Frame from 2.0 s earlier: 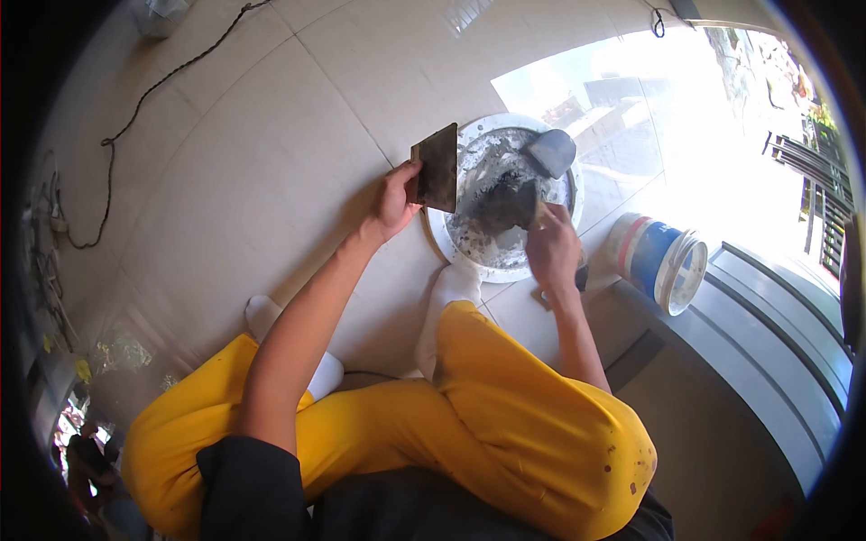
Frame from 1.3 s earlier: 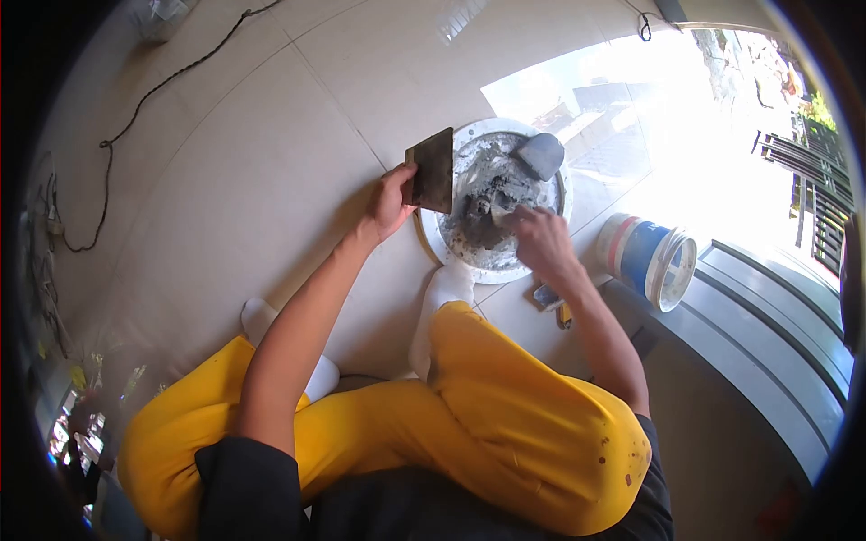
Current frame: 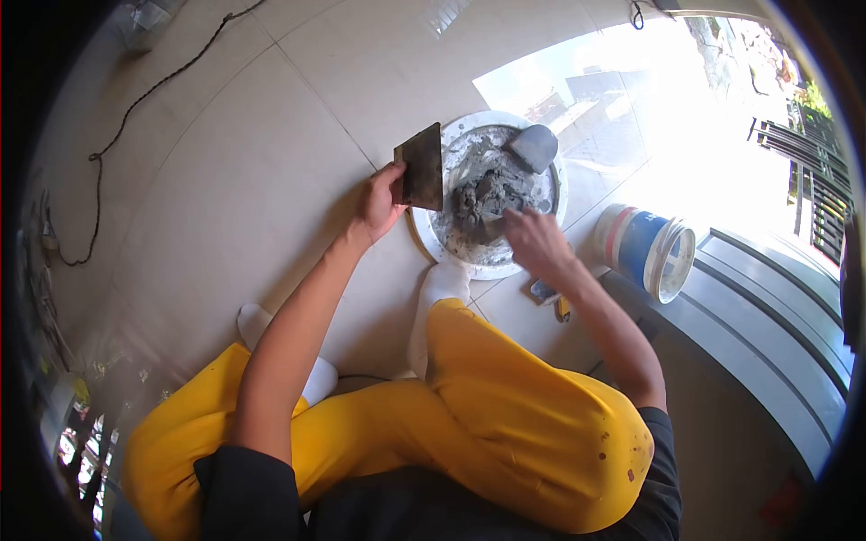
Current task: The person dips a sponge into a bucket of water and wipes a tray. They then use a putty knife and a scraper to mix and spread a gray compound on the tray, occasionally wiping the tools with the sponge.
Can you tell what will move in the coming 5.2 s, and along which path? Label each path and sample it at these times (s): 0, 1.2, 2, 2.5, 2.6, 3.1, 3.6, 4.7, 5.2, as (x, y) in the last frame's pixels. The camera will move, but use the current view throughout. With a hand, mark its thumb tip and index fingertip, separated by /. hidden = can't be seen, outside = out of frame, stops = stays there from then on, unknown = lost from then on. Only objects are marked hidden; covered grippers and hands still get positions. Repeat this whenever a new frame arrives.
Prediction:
wide dark metal scraper: (419, 168) (421, 169) (422, 168) (421, 168) (420, 168) (418, 167) (416, 166) (479, 211) (491, 210)
yellow-handled putty knife: (498, 225) (530, 214) (490, 224) (529, 217) (548, 233) (488, 199) (484, 171) (547, 237) (533, 245)
left hand: (397, 158)/(425, 156) (397, 159)/(424, 155) (397, 160)/(425, 157) (399, 159)/(425, 155) (398, 157)/(424, 154) (398, 156)/(425, 153) (397, 155)/(426, 152) (460, 196)/(464, 195) (471, 193)/(477, 185)
right hand: (519, 225)/(510, 224) (543, 228)/(538, 220) (514, 225)/(496, 212) (542, 232)/(532, 221) (553, 237)/(549, 232) (510, 210)/(511, 204) (503, 169)/(495, 168) (546, 252)/(547, 233) (545, 258)/(543, 227)

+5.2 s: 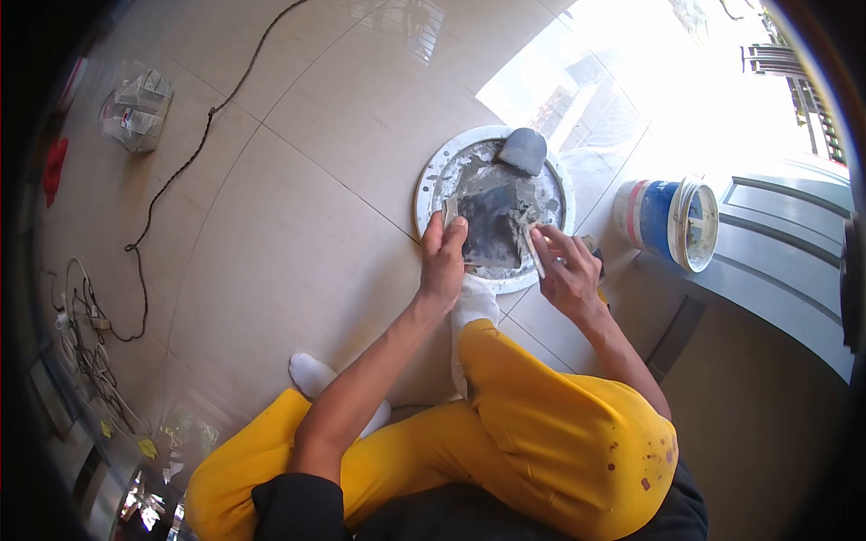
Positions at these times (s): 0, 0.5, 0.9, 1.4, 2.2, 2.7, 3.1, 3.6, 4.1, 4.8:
wide dark metal scraper: (484, 226) (487, 226) (460, 196) (485, 230) (416, 203) stops
yellow-handled putty knife: (533, 249) (527, 249) (541, 244) (540, 235) (524, 202) (502, 221) (540, 240) (527, 207) (491, 215) (546, 221)
left hand: (459, 215)/(467, 205) (465, 220)/(471, 212) (446, 200)/(440, 200) (465, 229)/(458, 220) (395, 203)/(400, 189) (395, 201)/(399, 186) (397, 205)/(402, 188) stops
right hand: (551, 258)/(534, 228) (538, 240)/(524, 240) (546, 249)/(543, 243) (538, 245)/(531, 243) (526, 220)/(524, 217) (514, 232)/(503, 231) (543, 253)/(539, 248) (533, 218)/(527, 206) (524, 234)/(501, 226) (555, 221)/(551, 219)

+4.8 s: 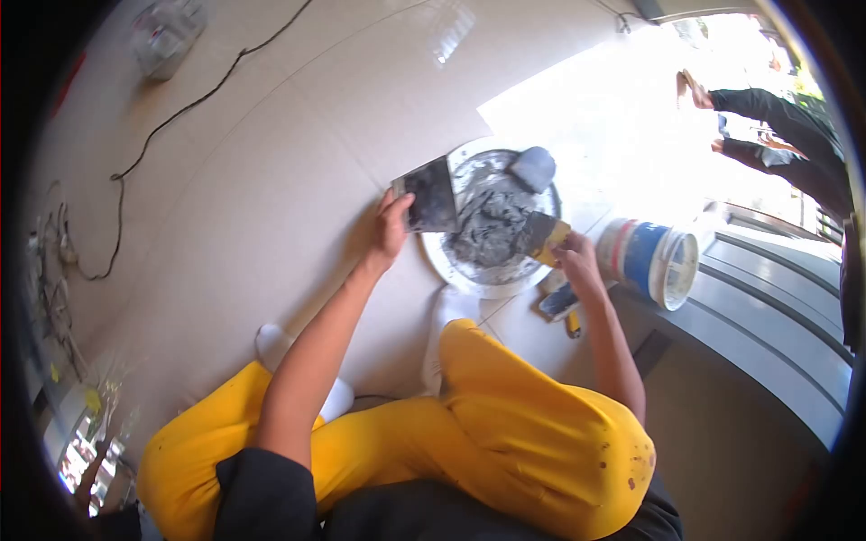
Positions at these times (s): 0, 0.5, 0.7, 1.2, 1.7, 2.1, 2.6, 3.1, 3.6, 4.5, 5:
yellow-handled putty knife: (544, 238) (491, 231) (525, 205) (485, 222) (516, 286) (522, 218) (485, 234) (507, 279) (501, 211) (521, 290) (499, 219)
right hand: (553, 239)/(549, 236) (516, 239)/(500, 230) (544, 206)/(534, 195) (506, 244)/(500, 243) (516, 287)/(515, 282) (528, 236)/(522, 226) (506, 246)/(500, 241) (513, 276)/(513, 274) (517, 242)/(500, 234) (519, 288)/(517, 285) (515, 229)/(500, 211)

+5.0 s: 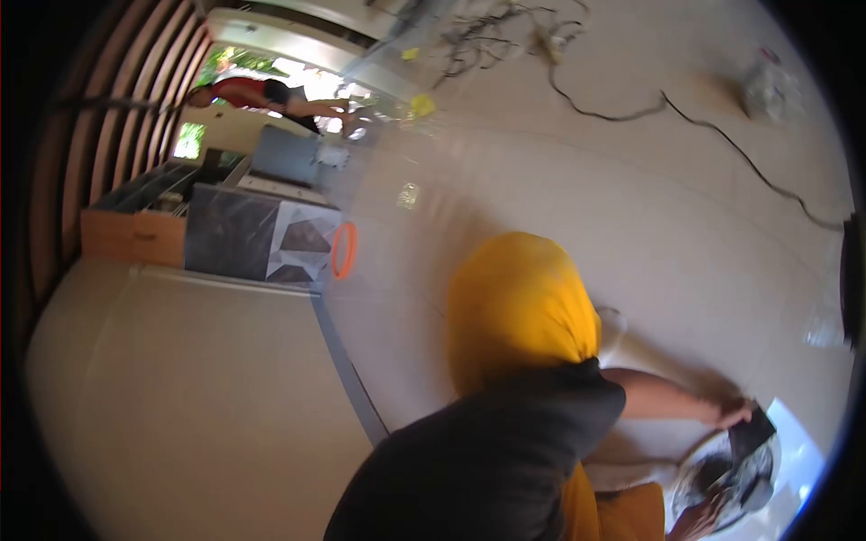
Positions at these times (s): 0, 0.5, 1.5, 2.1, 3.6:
wide dark metal scraper: (751, 429) (749, 433) (746, 467) (752, 477) (772, 415)
yellow-handled putty knife: (724, 486) (723, 502) (719, 540) (720, 533) (724, 485)
left hand: (746, 417)/(745, 417) (749, 423)/(747, 420) (752, 453)/(758, 451) (754, 468)/(761, 458) (776, 398)/(777, 394)
right hand: (718, 500)/(730, 483) (719, 486)/(723, 480) outside/(728, 535) (718, 540)/(722, 533) (706, 504)/(710, 495)

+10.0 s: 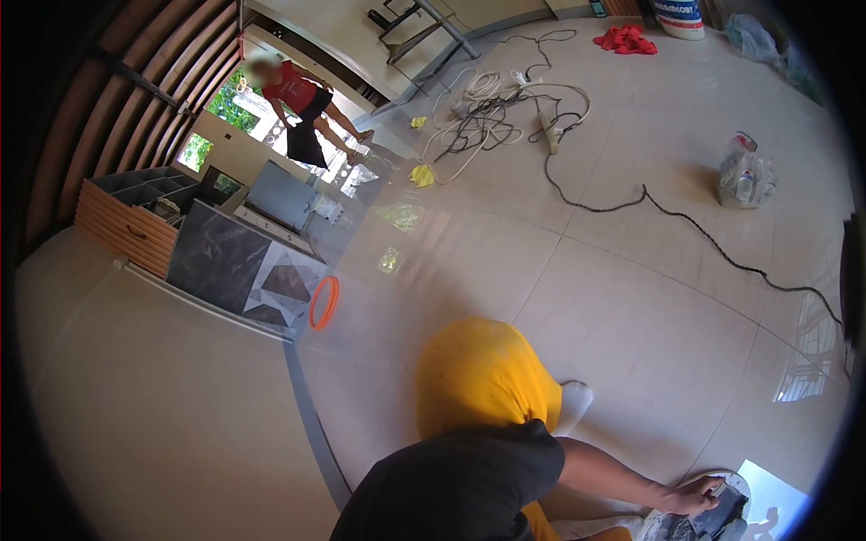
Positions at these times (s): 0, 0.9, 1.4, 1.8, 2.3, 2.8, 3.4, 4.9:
wide dark metal scraper: (723, 510) (723, 511) (721, 513) (722, 513) (706, 519) (693, 531) (702, 481) (701, 483)
left hand: (716, 499)/(724, 486) (718, 497)/(719, 489) (715, 500)/(718, 496) (716, 502)/(719, 497) (708, 492)/(706, 496) (698, 524)/(706, 519) (713, 463)/(717, 468) (712, 463)/(714, 467)

